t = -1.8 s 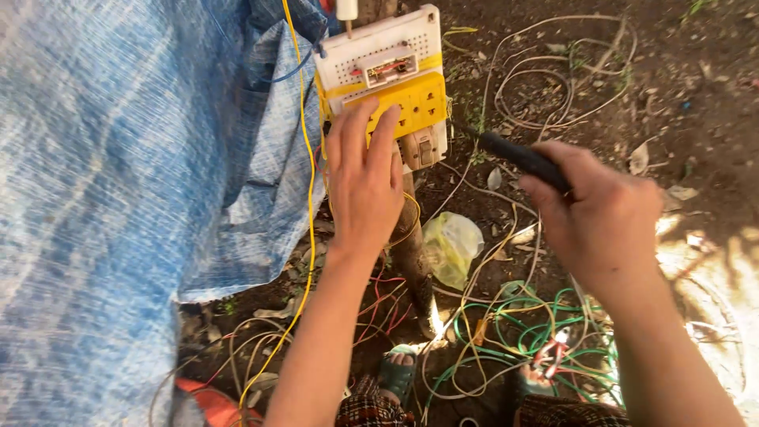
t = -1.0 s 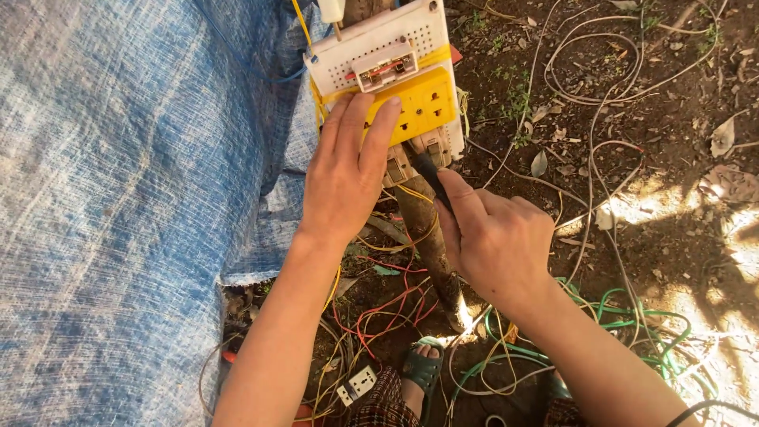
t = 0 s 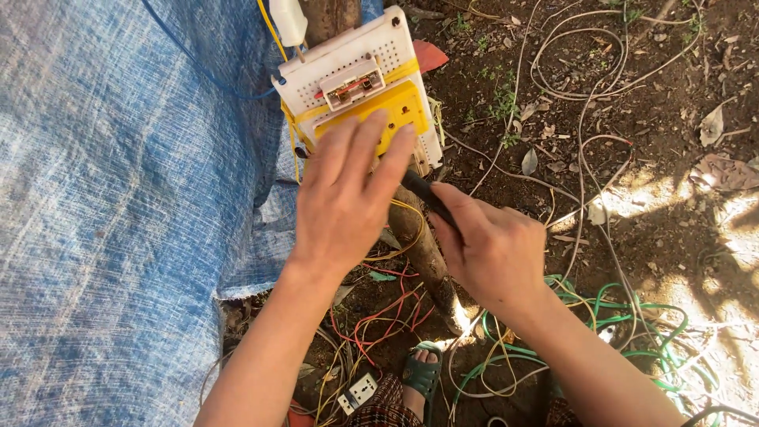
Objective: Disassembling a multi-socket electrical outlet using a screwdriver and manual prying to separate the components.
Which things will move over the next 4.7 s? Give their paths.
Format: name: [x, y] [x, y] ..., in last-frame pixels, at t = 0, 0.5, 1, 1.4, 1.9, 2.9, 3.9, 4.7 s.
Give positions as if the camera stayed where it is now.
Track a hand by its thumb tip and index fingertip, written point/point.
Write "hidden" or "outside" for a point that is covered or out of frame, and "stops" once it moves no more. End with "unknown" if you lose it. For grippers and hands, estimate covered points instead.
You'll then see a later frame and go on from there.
black-handled screwdriver: [420, 190] [474, 176] [477, 178] [552, 161] [565, 231] [642, 347] [646, 356] [524, 334]
yellow socket cover: [377, 122] [379, 116] [425, 119] [359, 171] [458, 258] [605, 328] [568, 336] [568, 336]
left hand: [394, 153]/[407, 128] [432, 105]/[480, 47] [446, 118]/[497, 66] [378, 176]/[354, 102] [492, 263]/[513, 217] [443, 361]/[448, 323] [336, 405]/[328, 367] [357, 420]/[346, 404]
right hand: [444, 212]/[442, 183] [488, 198]/[498, 170] [487, 198]/[494, 169] [563, 183]/[564, 148] [545, 240]/[535, 234] [621, 345]/[621, 351] [629, 363]/[627, 355] [513, 346]/[513, 326]

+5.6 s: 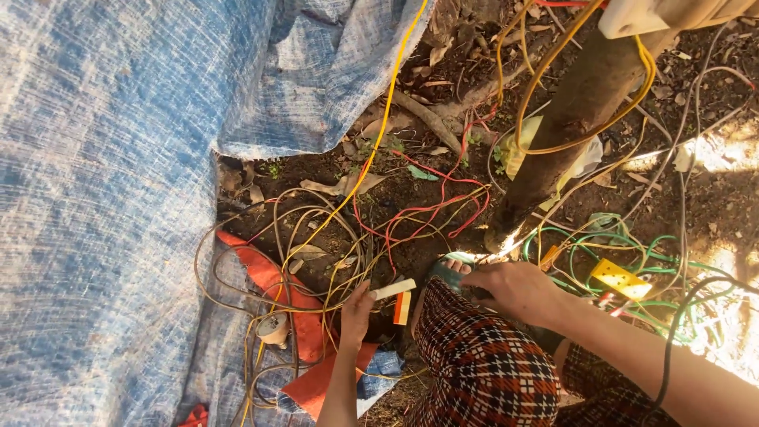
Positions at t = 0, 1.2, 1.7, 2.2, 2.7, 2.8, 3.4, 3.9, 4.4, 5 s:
black-handled screwdriver: hidden [416, 273] [490, 283] [701, 310] outside hidden hidden hidden outside outside
cream socket cover: [393, 289] [397, 295] [419, 245] [558, 194] outside outside outside outside outside outside
left hand: [375, 292]/[371, 284] [379, 270]/[375, 273] [367, 276]/[403, 242] [506, 208]/[492, 133] [735, 23]/outside outside outside outside unknown
right hand: [476, 298]/[463, 281] [403, 285]/[413, 291] [458, 259]/[440, 229] [602, 297]/[696, 215] outside outside outside outside unknown

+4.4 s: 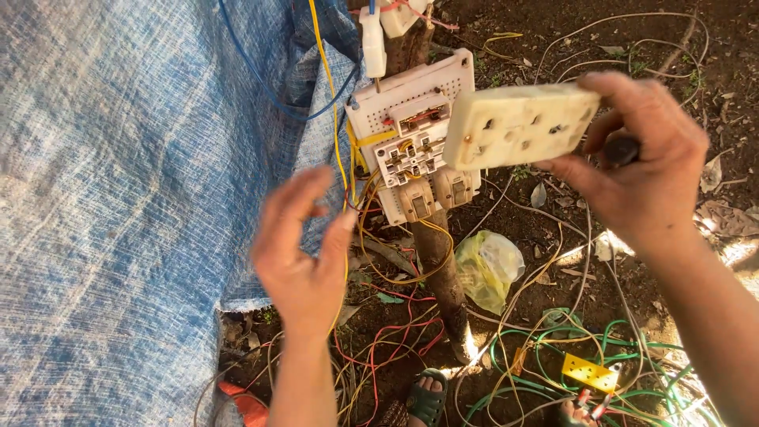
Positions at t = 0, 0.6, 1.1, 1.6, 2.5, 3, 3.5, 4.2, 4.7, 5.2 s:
black-handled screwdriver: [620, 149] [547, 256] [540, 215] [511, 169] hidden hidden hidden hidden hidden hidden
cream socket cover: [522, 126] [462, 221] [477, 212] [451, 170] [441, 169] [441, 169] [441, 170] [441, 169] [444, 168] [448, 169]
left hand: [352, 208]/[331, 177] [444, 253]/[437, 202] [450, 260]/[449, 188] [414, 210]/[404, 153] [401, 205]/[393, 156] [405, 202]/[401, 153] [404, 203]/[395, 153] [407, 199]/[399, 152] [415, 204]/[403, 152] [415, 205]/[407, 157]
right hand: [545, 143]/[574, 89] [494, 243]/[516, 191] [506, 192]/[505, 164] [481, 176]/[478, 122] [471, 181]/[469, 124] [468, 180]/[468, 127] [469, 182]/[466, 129] [467, 183]/[464, 129] [471, 185]/[470, 126] [471, 184]/[472, 123]

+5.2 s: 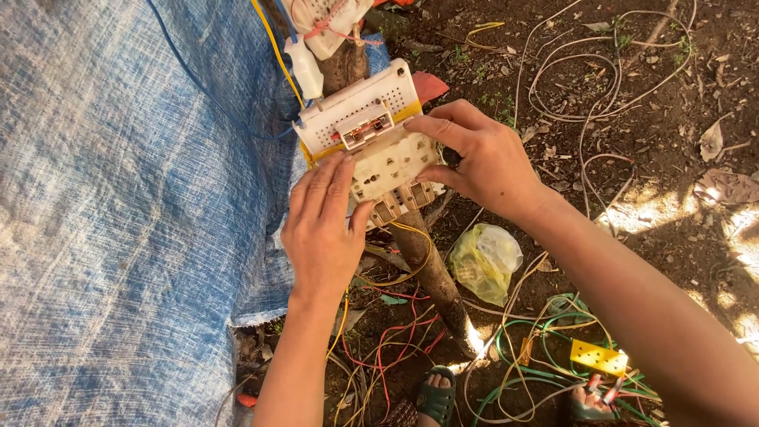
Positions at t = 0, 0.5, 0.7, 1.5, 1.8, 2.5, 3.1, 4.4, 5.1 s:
black-handled screwdriver: hidden hidden hidden [467, 138] [462, 137] [455, 134] [457, 133] [481, 177] [478, 165]
left hand: [370, 200]/[350, 158] [365, 195]/[344, 156] [367, 192]/[348, 157] [371, 193]/[347, 153] [371, 190]/[347, 157] [352, 176]/[293, 152] [356, 175]/[351, 153] [361, 184]/[350, 157] [361, 181]/[350, 154]
right hand: [418, 174]/[406, 119] [418, 175]/[404, 121] [418, 171]/[403, 121] [421, 148]/[419, 110] [418, 148]/[416, 115] [415, 145]/[410, 118] [417, 142]/[413, 117] [447, 172]/[451, 145] [450, 157]/[448, 143]

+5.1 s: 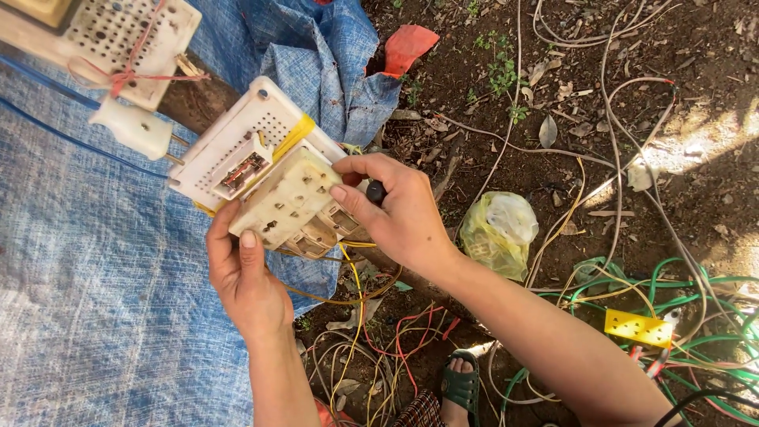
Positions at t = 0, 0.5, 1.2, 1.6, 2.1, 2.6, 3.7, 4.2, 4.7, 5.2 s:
black-handled screwdriver: [375, 191] [375, 192] [376, 194] [367, 192] [350, 176] hidden hidden hidden [370, 182] [368, 183]
cream socket cover: [287, 199] [288, 201] [289, 200] [281, 202] [272, 203] [269, 207] [285, 214] [291, 213] [296, 214] [298, 211]
left hand: [251, 231]/[238, 202] [249, 230]/[237, 202] [249, 227]/[240, 204] [245, 224]/[239, 208] [239, 226]/[236, 210] [240, 227]/[237, 212] [259, 238]/[246, 225] [261, 240]/[246, 228] [257, 241]/[252, 223] [258, 239]/[255, 218]
right hand: [336, 191]/[335, 173] [339, 190]/[338, 175] [338, 191]/[335, 173] [329, 191]/[323, 176] [307, 186]/[310, 145] [287, 188]/[305, 144] [315, 217]/[319, 148] [324, 215]/[326, 150] [327, 213]/[320, 155] [331, 214]/[328, 149]

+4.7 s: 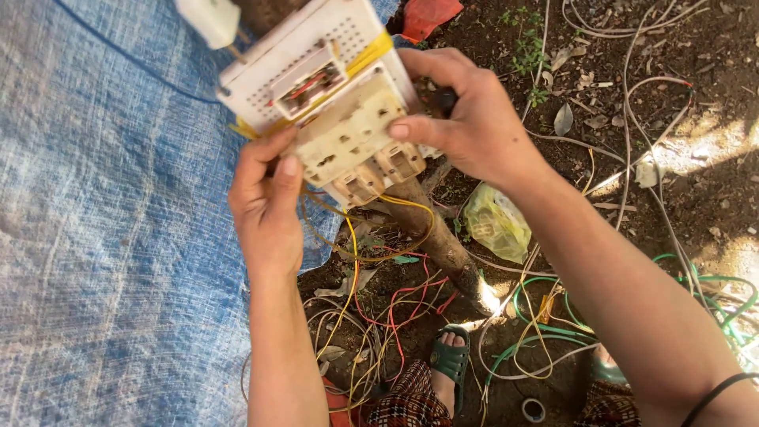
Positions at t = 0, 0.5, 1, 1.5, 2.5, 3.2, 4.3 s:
black-handled screwdriver: [446, 101] [444, 101] [448, 97] [446, 105] [443, 117] [432, 171] [432, 155]
cream socket cover: [349, 132] [353, 127] [359, 119] [356, 125] [349, 136] [316, 149] [333, 139]
left hand: [297, 160]/[292, 137] [305, 155]/[300, 130] [307, 142]/[306, 118] [307, 146]/[311, 124] [297, 160]/[300, 140] [301, 167]/[286, 148] [293, 160]/[286, 133]
right hand: [388, 134]/[388, 61] [393, 135]/[395, 56] [400, 121]/[403, 52] [392, 130]/[399, 55] [389, 139]/[397, 70] [387, 152]/[395, 107] [381, 147]/[383, 116]

